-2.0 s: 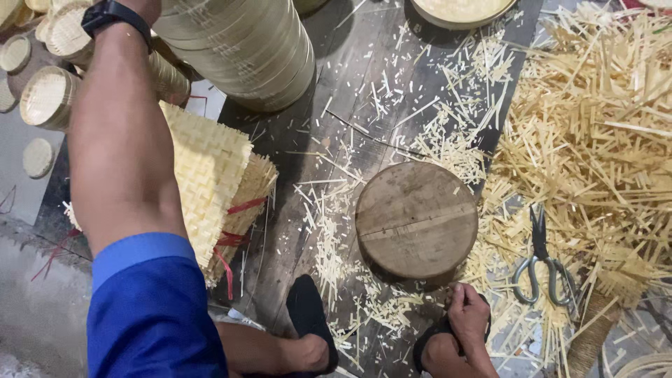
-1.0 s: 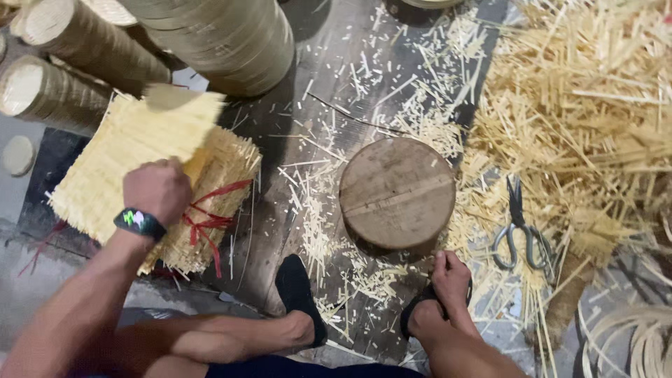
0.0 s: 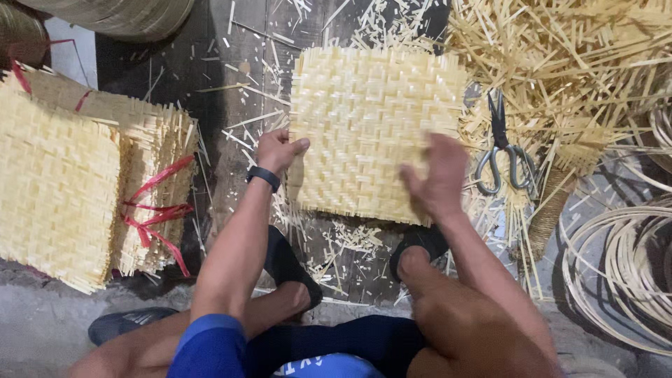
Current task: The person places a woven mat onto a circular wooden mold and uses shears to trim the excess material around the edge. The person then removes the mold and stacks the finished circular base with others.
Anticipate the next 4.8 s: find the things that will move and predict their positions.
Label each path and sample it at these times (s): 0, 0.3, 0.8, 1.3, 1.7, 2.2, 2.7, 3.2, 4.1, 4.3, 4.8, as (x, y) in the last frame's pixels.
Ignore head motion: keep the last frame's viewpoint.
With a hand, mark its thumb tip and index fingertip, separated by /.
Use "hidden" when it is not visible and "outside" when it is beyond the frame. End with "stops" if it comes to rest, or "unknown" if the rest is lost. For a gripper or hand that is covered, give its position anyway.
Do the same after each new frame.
square woven bamboo mat: (375, 133) (377, 130) (376, 129) (362, 136) (357, 134) (382, 126) stops
thin bamboo hoop: hidden hidden hidden hidden outside outside (505, 215) (462, 271) (392, 162) (388, 147) (368, 124)
left hand: (308, 142)/(300, 142) (312, 153)/(304, 152) (312, 154)/(303, 150) (305, 151)/(288, 148) (304, 149)/(286, 140) (369, 132)/(344, 96) (404, 273)/(431, 267) (410, 163)/(425, 200) (284, 109)/(297, 130) (279, 109)/(287, 133) (279, 131)/(285, 119)
right hand: (401, 170)/(422, 143) (368, 177)/(370, 145) (370, 179)/(372, 146) (485, 161)/(511, 138) outside outside (584, 164)/(594, 151) (405, 194)/(424, 196) (535, 132)/(519, 102) (505, 138)/(498, 108) (461, 131)/(466, 116)

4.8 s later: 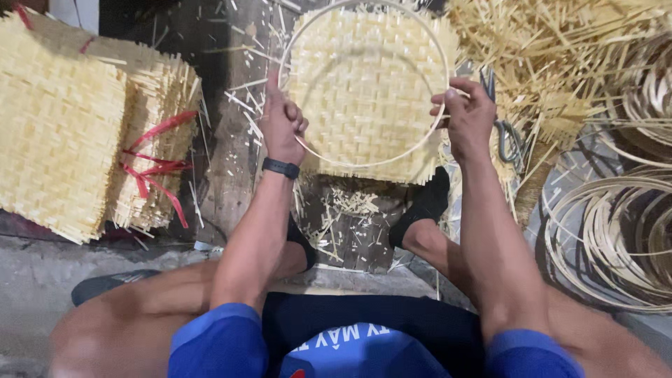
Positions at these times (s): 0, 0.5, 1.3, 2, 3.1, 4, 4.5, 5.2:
square woven bamboo mat: (370, 94) (370, 94) (370, 94) (370, 94) (370, 94) (362, 109) (353, 114) (358, 118)
thin bamboo hoop: (363, 84) (367, 98) (369, 97) (376, 84) (372, 91) (372, 99) (365, 106) (367, 109)
left hand: (276, 89)/(282, 79) (297, 106)/(292, 96) (303, 105)/(299, 102) (331, 49)/(324, 33) (367, 26)/(353, 43) (308, 47)/(301, 51) (299, 69)/(299, 104) (298, 74)/(305, 87)
right hand: (448, 93)/(452, 81) (433, 108)/(438, 100) (432, 108)/(436, 107) (357, 143)/(370, 100) (411, 11)/(410, 24) (330, 29)/(341, 43) (315, 50)/(344, 63) (306, 63)/(326, 70)

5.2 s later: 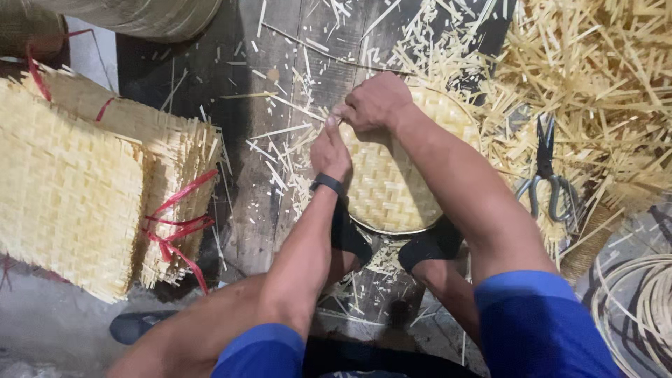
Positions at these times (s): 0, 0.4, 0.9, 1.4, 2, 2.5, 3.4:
square woven bamboo mat: (394, 168) (398, 162) (421, 147) (405, 156) (425, 176) (424, 193) (412, 190)
round wooden mold: hidden hidden hidden hidden (423, 178) (420, 191) (410, 187)
thin bamboo hoop: (405, 159) (411, 153) (421, 151) (404, 159) hidden hidden hidden
metal shears: (545, 174) (545, 174) (545, 174) (545, 174) (545, 174) (545, 174) (546, 190)
left hand: (330, 121)/(337, 126) (335, 115)/(339, 121) (332, 133)/(328, 131) (322, 130)/(335, 137) (331, 140)/(345, 136) (400, 202)/(382, 167) (454, 205)/(442, 165)
right hand: (339, 114)/(363, 117) (351, 105)/(365, 99) (612, 272)/(634, 269) (486, 165)/(474, 168) (526, 180)/(502, 168) (429, 189)/(435, 151) (525, 214)/(541, 215)

